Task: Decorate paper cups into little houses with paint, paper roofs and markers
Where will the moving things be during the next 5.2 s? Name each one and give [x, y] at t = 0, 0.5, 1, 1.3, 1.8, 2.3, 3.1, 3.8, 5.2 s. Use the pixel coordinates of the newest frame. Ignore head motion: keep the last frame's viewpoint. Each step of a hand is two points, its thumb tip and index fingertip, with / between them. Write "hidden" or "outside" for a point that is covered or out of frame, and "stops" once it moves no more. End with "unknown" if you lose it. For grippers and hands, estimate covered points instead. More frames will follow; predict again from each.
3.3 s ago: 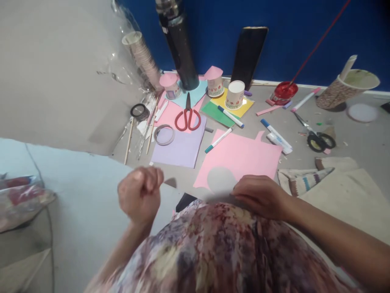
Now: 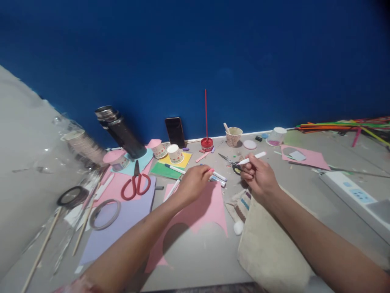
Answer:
pink paper sheet with round cutouts: [198, 212] [198, 212] [198, 212] [198, 212] [198, 212] [198, 212] [203, 241] [203, 249] [190, 238]
thin pale tape ring: [105, 215] [105, 215] [105, 215] [101, 216] [199, 210] [180, 218] [186, 207] [200, 226] [200, 220]
white marker with pink end: [252, 158] [251, 160] [246, 163] [246, 163] [242, 172] [223, 196] [223, 207] [207, 186] [221, 239]
pink marker cap: [211, 176] [221, 160] stops
left hand: [212, 168]/[209, 181] [214, 185]/[215, 187] [120, 234]/[119, 227] [104, 226]/[106, 229] [193, 223]/[197, 226] [178, 235]/[183, 235] [188, 221]/[192, 224] [195, 242]/[200, 246] [193, 242]/[201, 231]
right hand: [246, 151]/[249, 161] [245, 157]/[248, 161] [239, 162]/[245, 166] [238, 162]/[247, 167] [230, 172]/[227, 170] [218, 194]/[213, 191] [214, 209]/[207, 208] [208, 188]/[203, 183] [213, 239]/[218, 248]

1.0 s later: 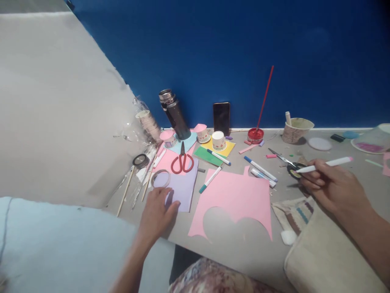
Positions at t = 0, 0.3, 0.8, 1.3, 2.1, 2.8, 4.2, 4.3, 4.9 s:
pink paper sheet with round cutouts: [233, 199] [233, 199] [233, 199] [233, 199] [248, 231] [242, 237] [226, 220] stops
thin pale tape ring: [161, 180] [159, 179] [245, 201] [224, 202] [229, 194] [241, 215] [243, 212] [243, 213] [240, 211]
white marker with pink end: [325, 165] [325, 165] [316, 175] [275, 196] [279, 208] [252, 179] [274, 242] stops
left hand: [171, 197]/[169, 191] [160, 187]/[160, 189] [236, 211]/[240, 214] [219, 215]/[224, 218] [229, 207]/[232, 211] [234, 228]/[238, 233] [232, 227]/[242, 221] [229, 227]/[240, 222] [227, 225]/[237, 218]
right hand: [308, 161]/[314, 168] [307, 162]/[319, 171] [292, 171]/[285, 168] [266, 191]/[259, 186] [263, 205]/[253, 202] [252, 181]/[246, 174] [260, 234]/[264, 246] [263, 243]/[255, 243] [263, 242]/[255, 242]

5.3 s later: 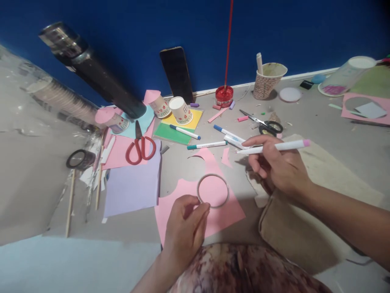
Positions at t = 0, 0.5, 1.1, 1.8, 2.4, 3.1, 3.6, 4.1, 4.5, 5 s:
thin pale tape ring: [213, 190] [213, 191] [213, 192] [214, 192] [212, 192] [213, 191] [214, 191] [214, 191] [215, 189] [219, 196]
white marker with pink end: [275, 147] [265, 156] [252, 155] [233, 150] [217, 154] [238, 164] [254, 210] [245, 233] [239, 178] [180, 193]
left hand: [202, 212]/[208, 204] [202, 214]/[209, 208] [202, 212]/[209, 214] [203, 210]/[205, 209] [202, 208]/[204, 212] [204, 208]/[208, 208] [207, 211]/[213, 210] [207, 214]/[213, 211] [208, 223]/[211, 208] [211, 232]/[210, 210]
right hand: [262, 142]/[244, 148] [246, 153]/[242, 163] [240, 156]/[243, 161] [221, 155]/[224, 158] [208, 158]/[214, 167] [228, 168]/[230, 177] [241, 210]/[238, 215] [231, 230]/[227, 234] [226, 180]/[227, 190] [173, 203]/[189, 197]

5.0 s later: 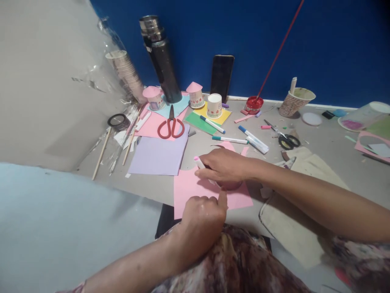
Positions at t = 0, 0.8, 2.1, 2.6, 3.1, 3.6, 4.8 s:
thin pale tape ring: [229, 184] [229, 177] [229, 179] [228, 179] [229, 178] [230, 178] [172, 139]
white marker with pink end: [202, 167] [230, 140] [235, 226] [231, 217] [228, 213] [259, 217] [310, 152]
left hand: [217, 209]/[220, 192] [220, 208]/[221, 190] [217, 165]/[231, 157] [223, 177]/[231, 167] [219, 178]/[228, 172] [219, 177]/[226, 172] [183, 145]/[168, 120]
right hand: [196, 172]/[207, 174] [223, 137]/[228, 146] [233, 227]/[224, 221] [230, 216]/[222, 212] [227, 209]/[220, 206] [251, 213]/[247, 211] [299, 150]/[288, 146]

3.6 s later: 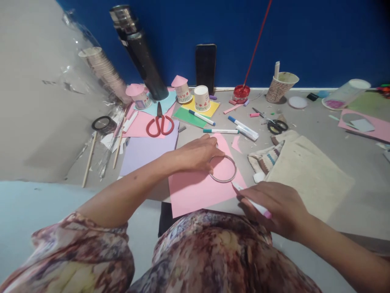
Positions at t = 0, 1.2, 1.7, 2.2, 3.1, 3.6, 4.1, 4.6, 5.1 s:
thin pale tape ring: [222, 168] [159, 136] [141, 138] [132, 129] [135, 125] [132, 127] stops
white marker with pink end: [252, 201] [315, 125] [257, 99] [256, 102] [252, 108] [279, 93] [291, 85] [273, 92] [263, 96]
pink marker cap: [255, 115] [255, 115] [255, 115] [255, 115] [255, 115] [255, 115] [248, 106] [240, 97] [240, 112]
left hand: [212, 168]/[218, 163] [172, 141]/[154, 117] [149, 139]/[131, 124] [138, 127]/[135, 124] [156, 135]/[153, 137] [208, 105]/[205, 113] [254, 110]/[254, 112] [251, 89]/[242, 98] [248, 98]/[240, 104]
right hand: [245, 199]/[241, 197] [283, 132]/[274, 130] [250, 125]/[248, 117] [261, 119]/[254, 119] [255, 120]/[253, 122] [277, 108]/[273, 111] [283, 103]/[276, 108] [270, 110]/[263, 114] [258, 119]/[251, 122]

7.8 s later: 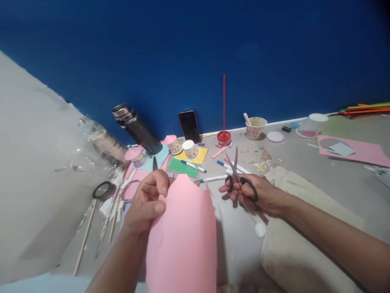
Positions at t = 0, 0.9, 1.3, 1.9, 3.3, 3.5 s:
pink paper sheet with round cutouts: [183, 236] [201, 218] [207, 180] [212, 176] hidden hidden
black-handled scissors: [236, 176] [241, 166] [261, 153] [257, 149] [225, 172] [225, 171]
left hand: [167, 208]/[162, 197] [193, 183]/[190, 180] [162, 164]/[190, 157] [206, 182]/[206, 174] unknown
right hand: [234, 188]/[228, 186] [231, 179]/[230, 177] [244, 163]/[249, 162] [246, 157]/[248, 161] [229, 182]/[235, 203] [231, 181]/[233, 201]

